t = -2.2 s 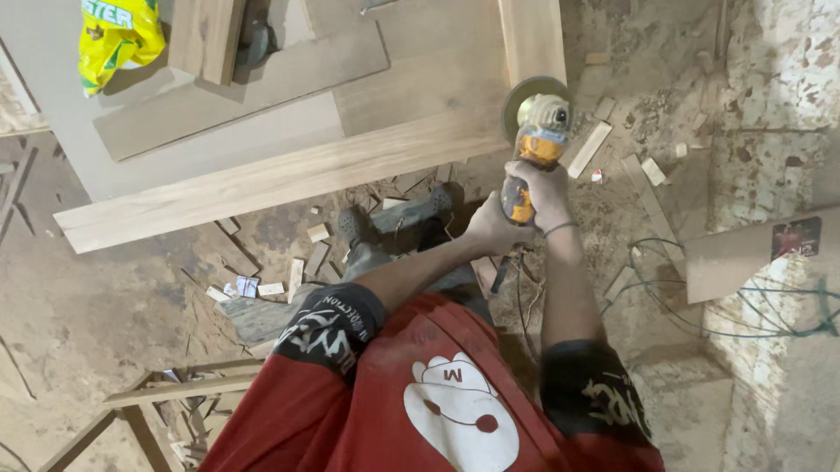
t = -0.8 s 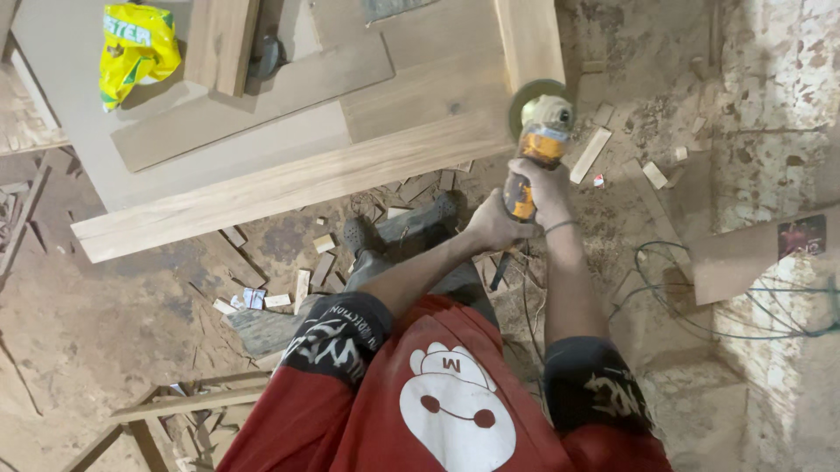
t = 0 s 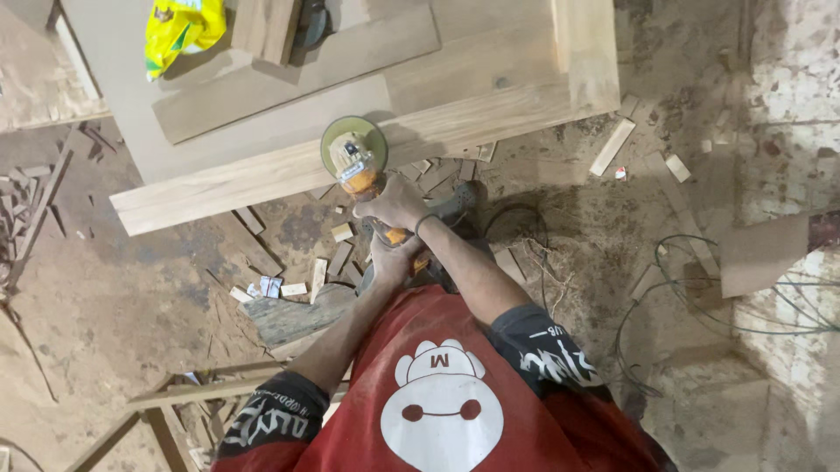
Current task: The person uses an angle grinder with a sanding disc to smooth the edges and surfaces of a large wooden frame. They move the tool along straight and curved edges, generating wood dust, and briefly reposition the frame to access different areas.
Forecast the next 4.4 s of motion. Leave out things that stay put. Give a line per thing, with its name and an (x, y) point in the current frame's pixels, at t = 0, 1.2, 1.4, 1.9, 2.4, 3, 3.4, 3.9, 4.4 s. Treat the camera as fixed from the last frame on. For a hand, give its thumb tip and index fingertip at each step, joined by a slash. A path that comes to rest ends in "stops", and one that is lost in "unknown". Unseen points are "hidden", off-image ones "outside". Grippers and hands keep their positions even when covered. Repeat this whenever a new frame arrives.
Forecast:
orange angle grinder with sanding disc: (364, 184) (623, 155) (626, 142) (615, 113) (604, 140) (616, 118) (631, 90) (759, 64) (822, 22)
left hand: (426, 234)/(411, 217) (513, 220)/(532, 196) (522, 216)/(545, 195) (527, 197)/(548, 182) (521, 195)/(537, 185) (516, 179)/(527, 172) (554, 163)/(557, 142) (678, 148)/(643, 145) (715, 127)/(685, 131)
right hand: (360, 212)/(368, 191) (619, 156)/(622, 155) (616, 149)/(613, 148) (584, 125)/(568, 143) (563, 141)/(556, 149) (585, 104)/(597, 102) (603, 88)/(606, 86) (735, 62)/(731, 58) (788, 18)/(786, 17)

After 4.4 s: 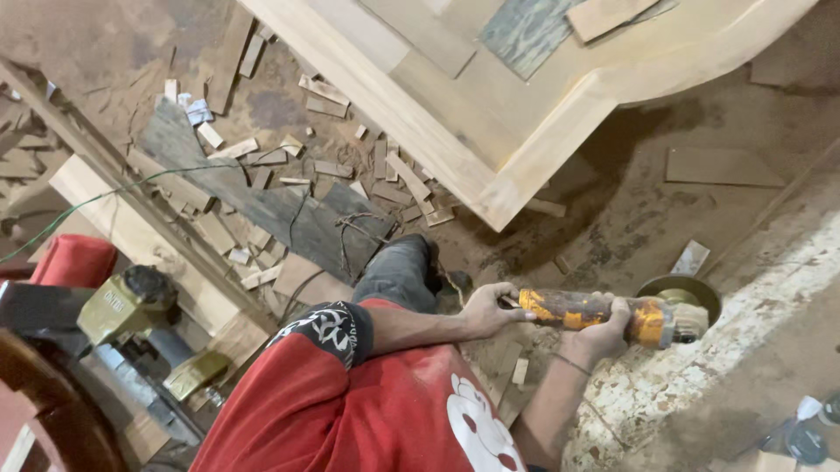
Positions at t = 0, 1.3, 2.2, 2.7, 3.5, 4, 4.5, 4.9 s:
orange angle grinder with sanding disc: (627, 319) (478, 230) (540, 221) (527, 196) (529, 169) (513, 195) (559, 162) (538, 185)
left hand: (531, 317)/(518, 306) (472, 304)/(449, 278) (588, 273)/(550, 265) (589, 238)/(546, 240) (599, 207)/(553, 216) (583, 225)/(537, 231) (616, 213)/(574, 216) (617, 199)/(578, 210)
right hand: (617, 298)/(618, 299) (455, 241)/(464, 240) (530, 245)/(529, 234) (526, 222)/(524, 211) (527, 197)/(525, 190) (516, 221)/(511, 211) (552, 190)/(551, 185) (548, 212)/(537, 200)

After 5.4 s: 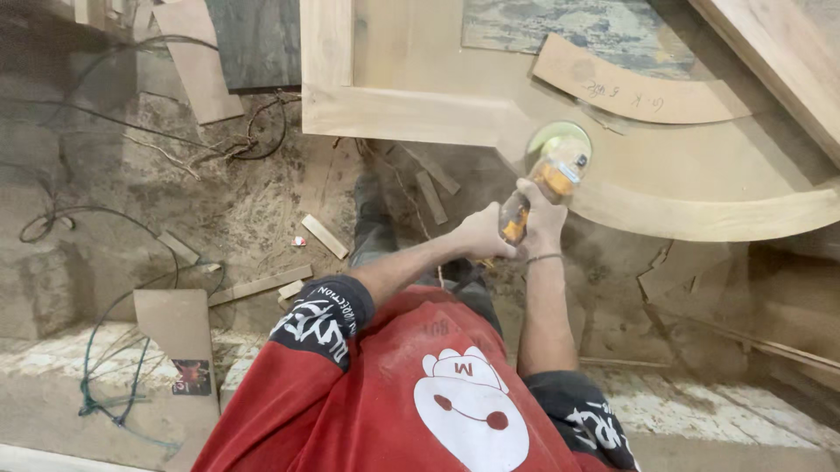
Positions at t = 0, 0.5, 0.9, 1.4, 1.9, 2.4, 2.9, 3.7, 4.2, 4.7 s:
orange angle grinder with sanding disc: (547, 184) (467, 155) (572, 231) (695, 258) (546, 215) (527, 223) (656, 260) (574, 245) (610, 324) (602, 271)
left hand: (516, 255)/(498, 219) (469, 230)/(457, 203) (558, 302)/(533, 267) (648, 317)/(626, 276) (528, 287)/(509, 254) (520, 296)/(501, 263) (621, 325)/(596, 288) (555, 315)/(534, 278) (554, 343)/(560, 310) (549, 296)/(564, 255)
right hand: (524, 181)/(527, 182) (442, 166)/(449, 160) (549, 238)/(554, 235) (673, 252)/(669, 253) (521, 222)/(528, 215) (505, 234)/(510, 226) (634, 262)/(630, 263) (552, 253)/(558, 246) (614, 316)/(611, 310) (605, 262)/(602, 259)

